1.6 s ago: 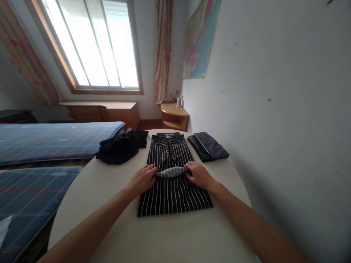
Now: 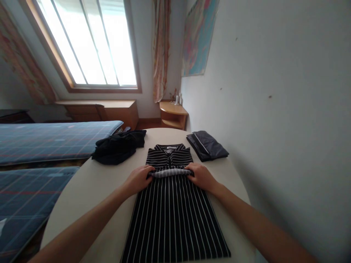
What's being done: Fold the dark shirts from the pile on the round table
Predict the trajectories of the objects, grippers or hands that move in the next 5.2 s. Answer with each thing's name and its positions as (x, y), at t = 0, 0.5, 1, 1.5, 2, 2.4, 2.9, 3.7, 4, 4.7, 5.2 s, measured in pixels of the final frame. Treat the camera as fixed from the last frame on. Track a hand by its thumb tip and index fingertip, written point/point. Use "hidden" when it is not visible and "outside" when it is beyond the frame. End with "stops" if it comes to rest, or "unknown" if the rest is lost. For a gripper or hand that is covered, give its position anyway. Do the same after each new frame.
black and white striped polo shirt: (172, 202) (173, 208) (173, 207) (173, 205) (173, 204) (174, 200) (174, 195) (173, 195) (172, 190) stops
left hand: (150, 177)/(155, 171) (149, 183)/(150, 179) (152, 183)/(151, 175) (149, 183)/(148, 174) (151, 185)/(149, 186) (150, 162)/(152, 162) (154, 152)/(157, 150) (148, 150)/(143, 147) (147, 163)/(139, 154) (159, 216)/(165, 193) (169, 200)/(169, 179)
right hand: (189, 175)/(184, 171) (195, 185)/(187, 181) (190, 172)/(187, 169) (193, 181)/(191, 176) (191, 179)/(189, 177) (196, 158)/(193, 156) (187, 147)/(183, 145) (185, 148)/(183, 143) (181, 177)/(178, 166) (184, 257)/(172, 228) (175, 193)/(171, 187)

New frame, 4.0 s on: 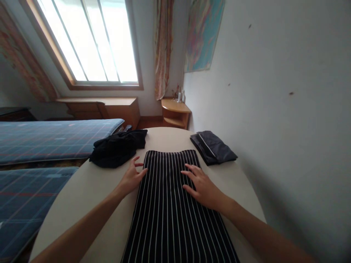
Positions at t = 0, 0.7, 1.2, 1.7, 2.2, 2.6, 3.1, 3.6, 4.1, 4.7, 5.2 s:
black and white striped polo shirt: (174, 202) (174, 202) (174, 202) (174, 202) (174, 202) (174, 202) (174, 202) (174, 202) (178, 192) (175, 189) (176, 203)
left hand: (147, 168)/(139, 157) (160, 233)/(167, 206) (172, 213)/(172, 188) (164, 167)/(162, 156) (196, 223)/(202, 196) (194, 233)/(210, 221) (173, 183)/(176, 166) (174, 184)/(176, 166) (181, 198)/(188, 179) (157, 156)/(147, 136) (148, 169)/(151, 168)
right hand: (185, 185)/(182, 172) outside/(176, 252) (178, 206)/(174, 198) (172, 166)/(173, 157) (176, 159)/(176, 153) (176, 160)/(176, 153) (175, 158)/(176, 153) (172, 146)/(174, 147) (171, 145)/(174, 147) (170, 141)/(171, 141) (170, 180)/(171, 176)

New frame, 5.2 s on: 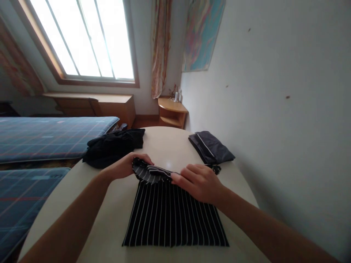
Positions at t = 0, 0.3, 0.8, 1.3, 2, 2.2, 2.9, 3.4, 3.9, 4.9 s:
black and white striped polo shirt: (175, 203) (173, 204) (173, 206) (174, 210) (175, 180) (174, 173) (173, 171) (182, 181) (185, 176) (204, 134)
left hand: (149, 169)/(151, 169) (141, 204)/(147, 198) (133, 213)/(139, 211) (167, 218)/(171, 192) (165, 179)/(171, 164) (165, 171)/(170, 158) (150, 150)/(151, 150) (174, 176)/(171, 162) (174, 171)/(172, 158) (166, 167)/(163, 158)
right hand: (173, 181)/(174, 177) (178, 221)/(175, 216) (173, 250)/(177, 237) (181, 217)/(178, 189) (181, 170)/(179, 167) (181, 160)/(181, 160) (179, 167)/(179, 158) (188, 162)/(193, 164) (189, 161)/(186, 151) (198, 127)/(191, 121)

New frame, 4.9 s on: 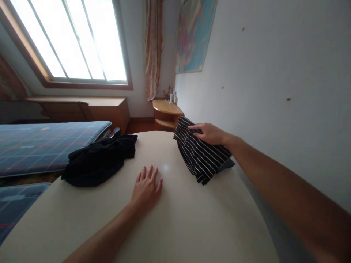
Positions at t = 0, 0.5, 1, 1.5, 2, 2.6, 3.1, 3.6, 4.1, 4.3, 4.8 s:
black and white striped polo shirt: (202, 151) (212, 151) (211, 154) stops
plain black shirt: (98, 156) (98, 156) (98, 156) (98, 156) (98, 156) (102, 158) (118, 161) (127, 166) (153, 195) (151, 193) (152, 201)
left hand: (160, 180)/(157, 169) (160, 180)/(157, 169) (160, 181)/(157, 170) (158, 179)/(157, 170) (110, 156)/(103, 146) (100, 157)/(92, 150) (151, 169)/(159, 161) (142, 168)/(141, 158) (158, 193)/(157, 191) (153, 172)/(156, 168) (149, 184)/(148, 183)
right hand: (194, 134)/(187, 127) (213, 140)/(210, 137) (201, 138)/(201, 137) (188, 144)/(188, 141) (172, 167)/(170, 162) (172, 168)/(170, 163) (165, 174)/(167, 154) (165, 174)/(166, 176) (170, 170)/(167, 156) (171, 165)/(170, 156) (179, 158)/(176, 157)

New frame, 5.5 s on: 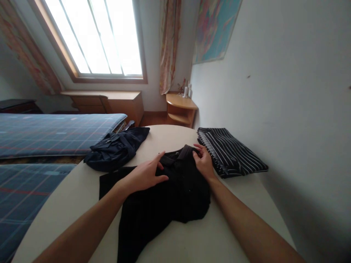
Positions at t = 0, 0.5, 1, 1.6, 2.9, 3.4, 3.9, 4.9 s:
plain black shirt: (160, 194) (160, 196) (162, 194) (158, 178) (157, 164) (161, 157) (158, 157) (161, 159)
left hand: (166, 178)/(165, 153) (161, 161)/(164, 152) (158, 166)/(161, 161) (154, 159)/(146, 148) (147, 147)/(148, 141) (154, 173)/(155, 155) (145, 155)/(150, 154) (147, 158)/(150, 156)
right hand: (193, 151)/(193, 146) (195, 150)/(193, 149) (196, 153)/(192, 150) (188, 154)/(191, 144) (180, 167)/(178, 160) (175, 171)/(173, 170) (190, 154)/(187, 153) (174, 172)/(173, 173)

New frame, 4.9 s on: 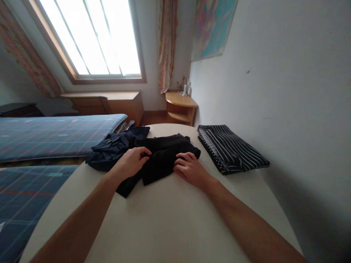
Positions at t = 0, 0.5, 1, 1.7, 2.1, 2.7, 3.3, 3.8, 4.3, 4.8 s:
plain black shirt: (162, 157) (164, 158) (163, 160) (171, 158) (172, 159) (174, 174) (171, 181) (168, 191) (168, 178) (170, 175)
left hand: (148, 157)/(151, 155) (143, 153)/(136, 130) (140, 144)/(143, 140) (132, 147)/(129, 131) (165, 186)/(168, 181) (162, 212)/(166, 209) (168, 177)/(172, 173) (158, 205)/(164, 190) (127, 192)/(127, 182) (125, 186)/(126, 177)
right hand: (175, 170)/(174, 171) (195, 147)/(192, 146) (187, 154)/(185, 147) (221, 139)/(216, 137) (193, 170)/(188, 171) (189, 211)/(187, 209) (181, 204)/(170, 183) (185, 215)/(175, 194) (189, 189)/(181, 189) (181, 204)/(173, 201)

